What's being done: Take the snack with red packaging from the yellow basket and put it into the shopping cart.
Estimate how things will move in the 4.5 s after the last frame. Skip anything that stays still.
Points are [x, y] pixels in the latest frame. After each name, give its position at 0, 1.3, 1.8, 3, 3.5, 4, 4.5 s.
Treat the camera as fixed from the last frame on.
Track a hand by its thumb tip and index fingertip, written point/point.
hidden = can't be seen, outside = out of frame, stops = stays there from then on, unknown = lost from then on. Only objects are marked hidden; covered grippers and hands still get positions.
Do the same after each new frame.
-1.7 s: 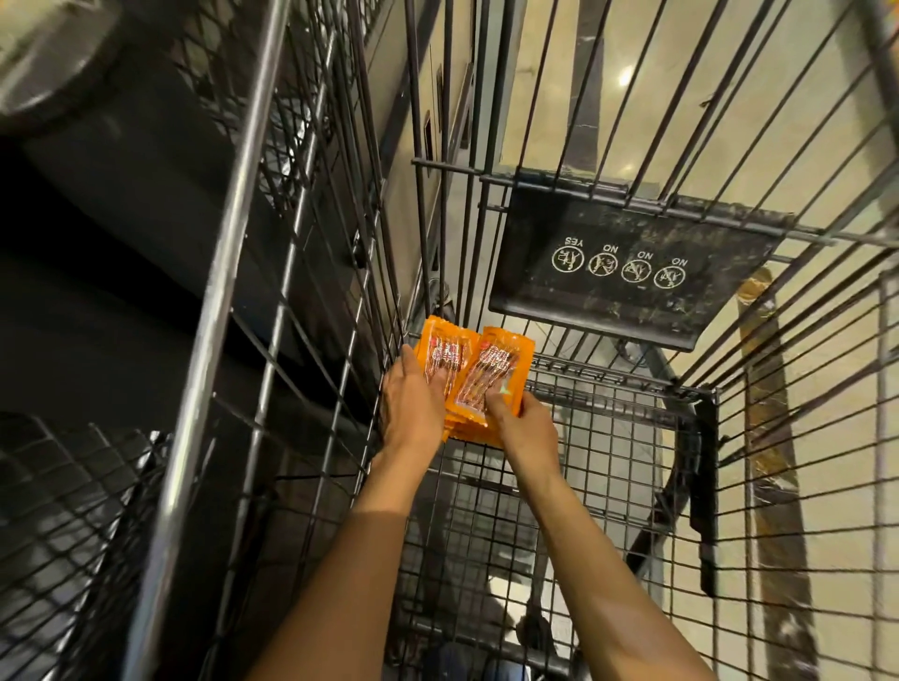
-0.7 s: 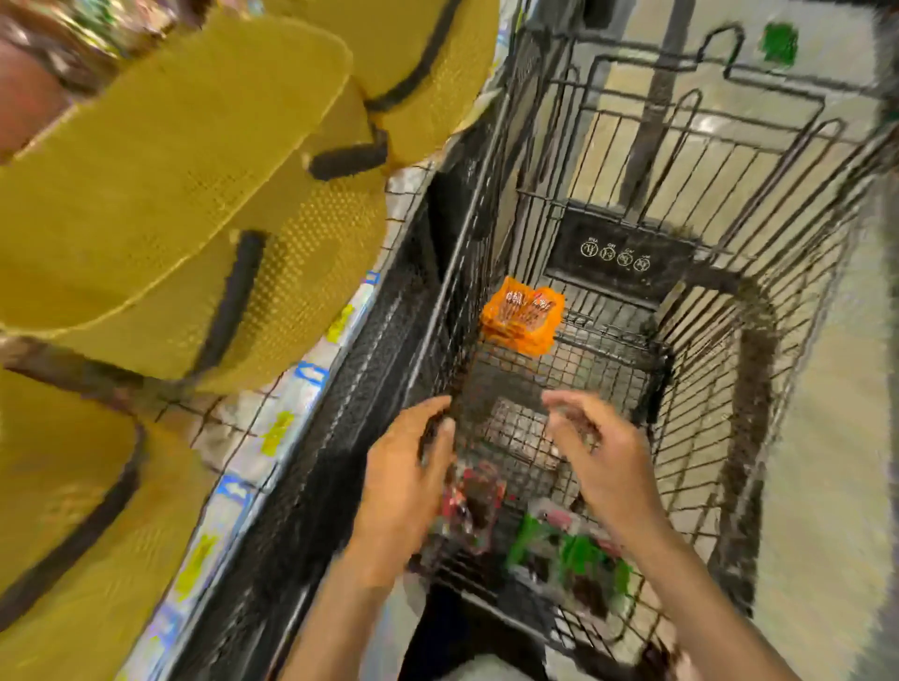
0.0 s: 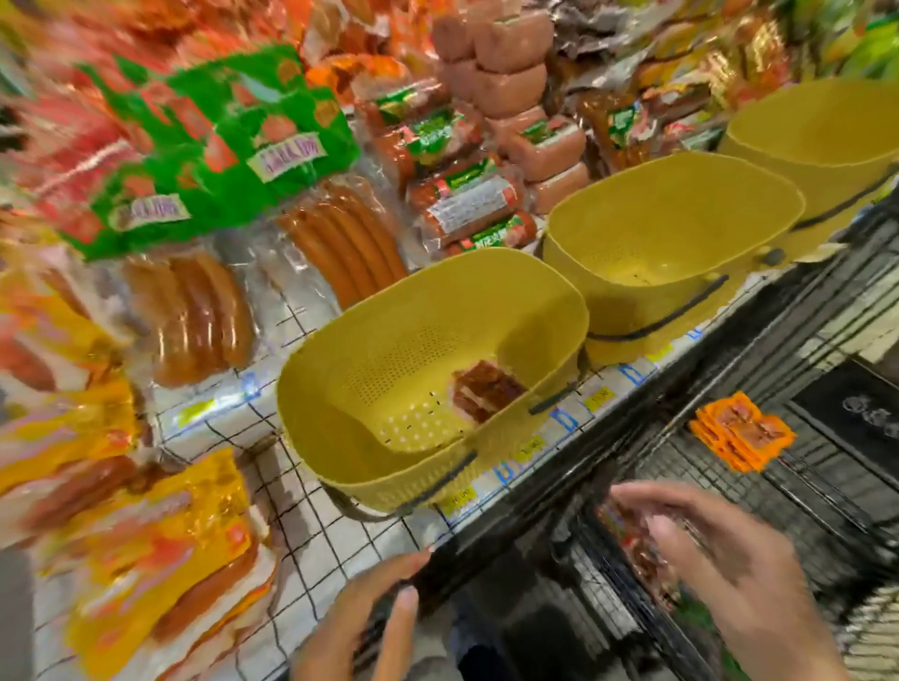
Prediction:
red snack packet: [486, 388] [375, 344] [308, 382] [303, 374] [310, 375] [347, 352] [382, 344]
red snack packet: hidden [455, 381] [455, 381] hidden [432, 355] [323, 322] [364, 323]
left hand: [393, 580]/[430, 594] [372, 331]/[329, 294] [311, 365]/[317, 345] [315, 363]/[309, 338] [273, 351]/[299, 335] [323, 315]/[340, 296] [368, 317]/[381, 305]
right hand: [640, 521]/[617, 513] [375, 329]/[367, 317] [467, 401]/[493, 384] unknown

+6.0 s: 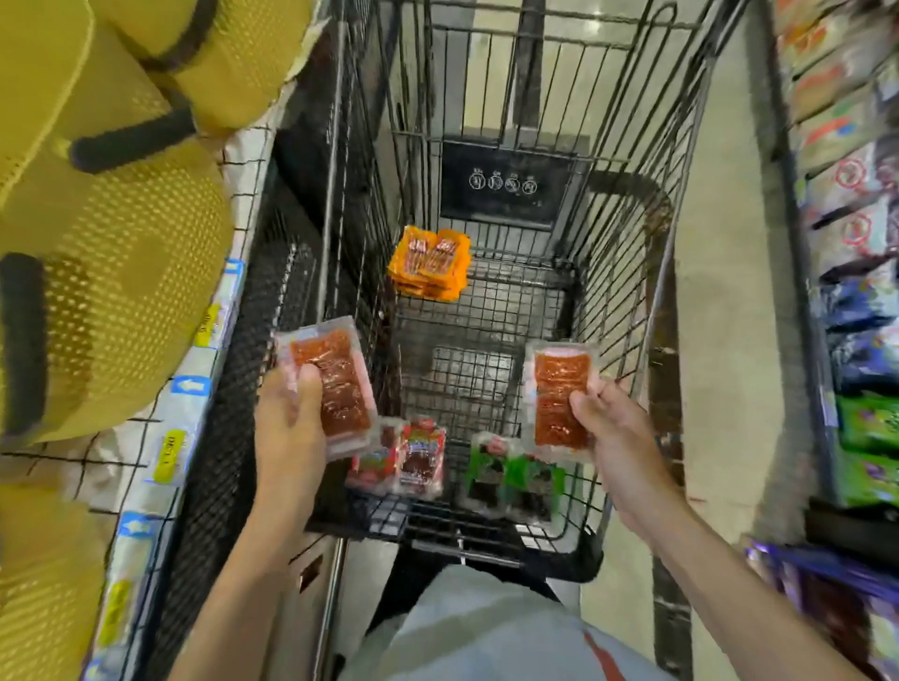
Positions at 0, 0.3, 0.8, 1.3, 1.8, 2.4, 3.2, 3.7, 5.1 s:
red snack packet: [330, 385] [338, 420] [376, 437] [376, 442] [376, 444] [375, 446] [377, 461] [376, 452] [376, 452]
red snack packet: [560, 400] [489, 427] [464, 446] [459, 441] [444, 431] [416, 451] [416, 463] [413, 459] [422, 456]
left hand: [307, 367]/[318, 366] [327, 407]/[331, 416] [374, 422]/[370, 428] [375, 444]/[373, 420] [396, 471]/[384, 419] [386, 458]/[388, 407] [387, 455]/[391, 403] [387, 443]/[395, 399] [504, 468]/[486, 415]
right hand: [573, 394]/[558, 377] [498, 421]/[489, 409] [471, 438]/[467, 431] [466, 435]/[463, 426] [446, 442]/[446, 428] [429, 467]/[417, 457] [413, 467]/[421, 420] [409, 454]/[424, 416] [534, 474]/[533, 417]

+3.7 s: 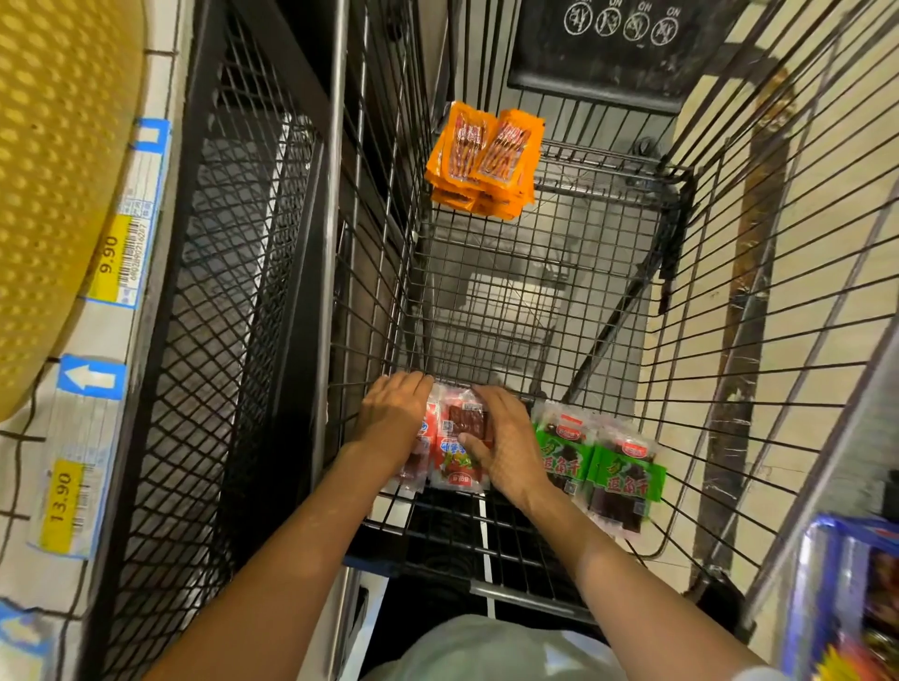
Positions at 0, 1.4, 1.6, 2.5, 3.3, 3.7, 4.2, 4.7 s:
left hand: [427, 416]/[437, 358] [582, 457]/[557, 383] [572, 472]/[564, 393] [557, 456]/[575, 396] [568, 470]/[573, 401] [561, 465]/[576, 420] [578, 469]/[586, 436] [576, 459]/[582, 435]
right hand: [455, 432]/[475, 381] [624, 468]/[620, 387] [620, 461]/[612, 419] [629, 449]/[621, 418] [633, 454]/[625, 418] [631, 457]/[623, 420] [596, 480]/[615, 448] [599, 471]/[617, 441]

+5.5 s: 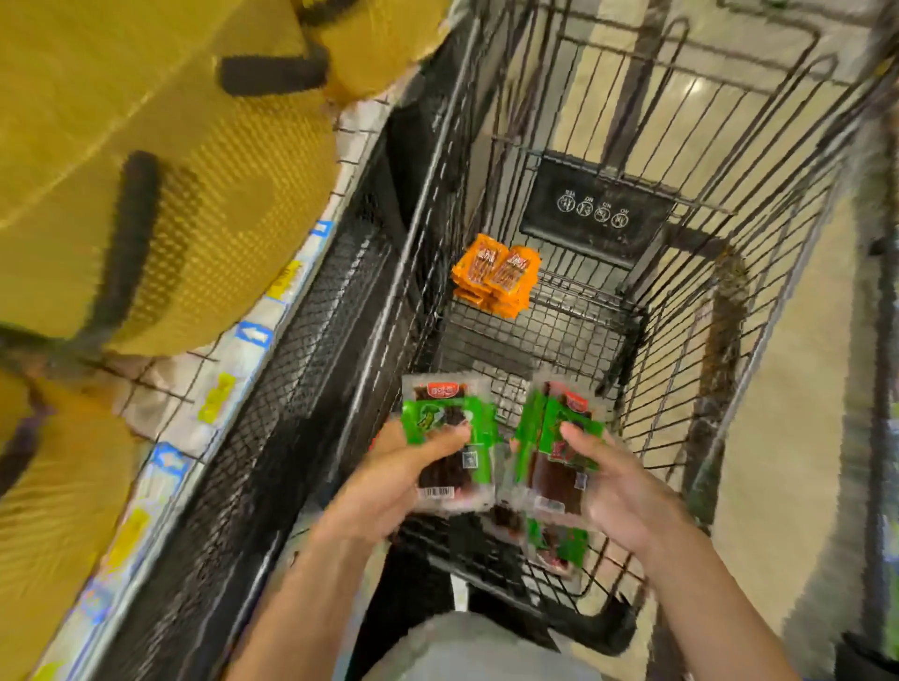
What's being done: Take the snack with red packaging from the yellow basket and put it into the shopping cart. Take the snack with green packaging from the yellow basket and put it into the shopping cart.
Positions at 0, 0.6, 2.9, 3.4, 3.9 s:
green snack packet: [448, 441] hidden hidden outside outside
green snack packet: [559, 449] hidden outside outside outside
right hand: [558, 442]/[538, 415] outside outside outside [336, 623]/[318, 569]

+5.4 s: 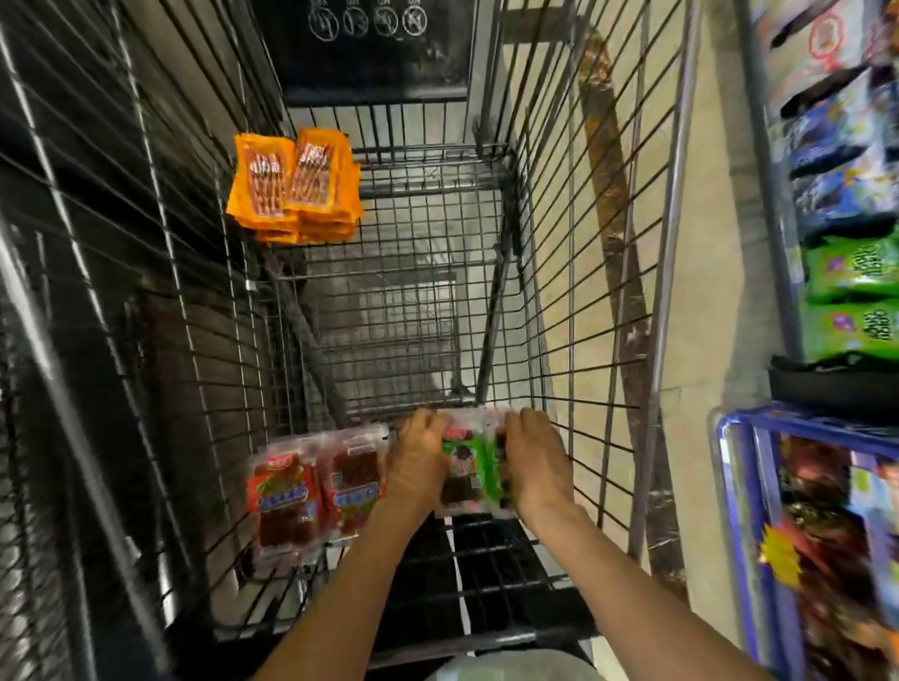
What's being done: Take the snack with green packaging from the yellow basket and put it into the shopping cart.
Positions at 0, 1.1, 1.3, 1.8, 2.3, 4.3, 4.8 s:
green snack packet: [462, 461] [461, 481] [459, 476] [442, 455] [321, 517] outside outside
green snack packet: [503, 461] [507, 480] [505, 480] [505, 458] [457, 489] outside outside
left hand: [447, 449]/[452, 410] [468, 480]/[459, 451] [471, 478]/[469, 452] [453, 452]/[449, 428] [322, 526]/[339, 474] outside unknown
right hand: [509, 454]/[507, 410] [496, 475]/[497, 444] [497, 483]/[506, 459] [496, 460]/[501, 434] [437, 521]/[400, 451] outside outside

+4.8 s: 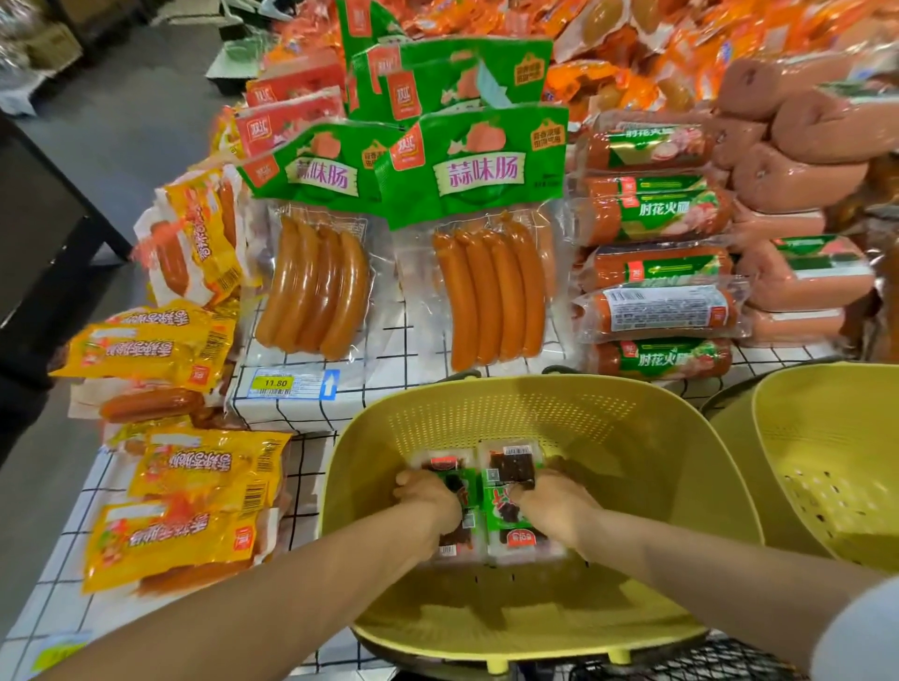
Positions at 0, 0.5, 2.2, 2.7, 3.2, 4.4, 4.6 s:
right hand: [511, 479]/[531, 472] [513, 490]/[522, 502] outside outside outside outside outside

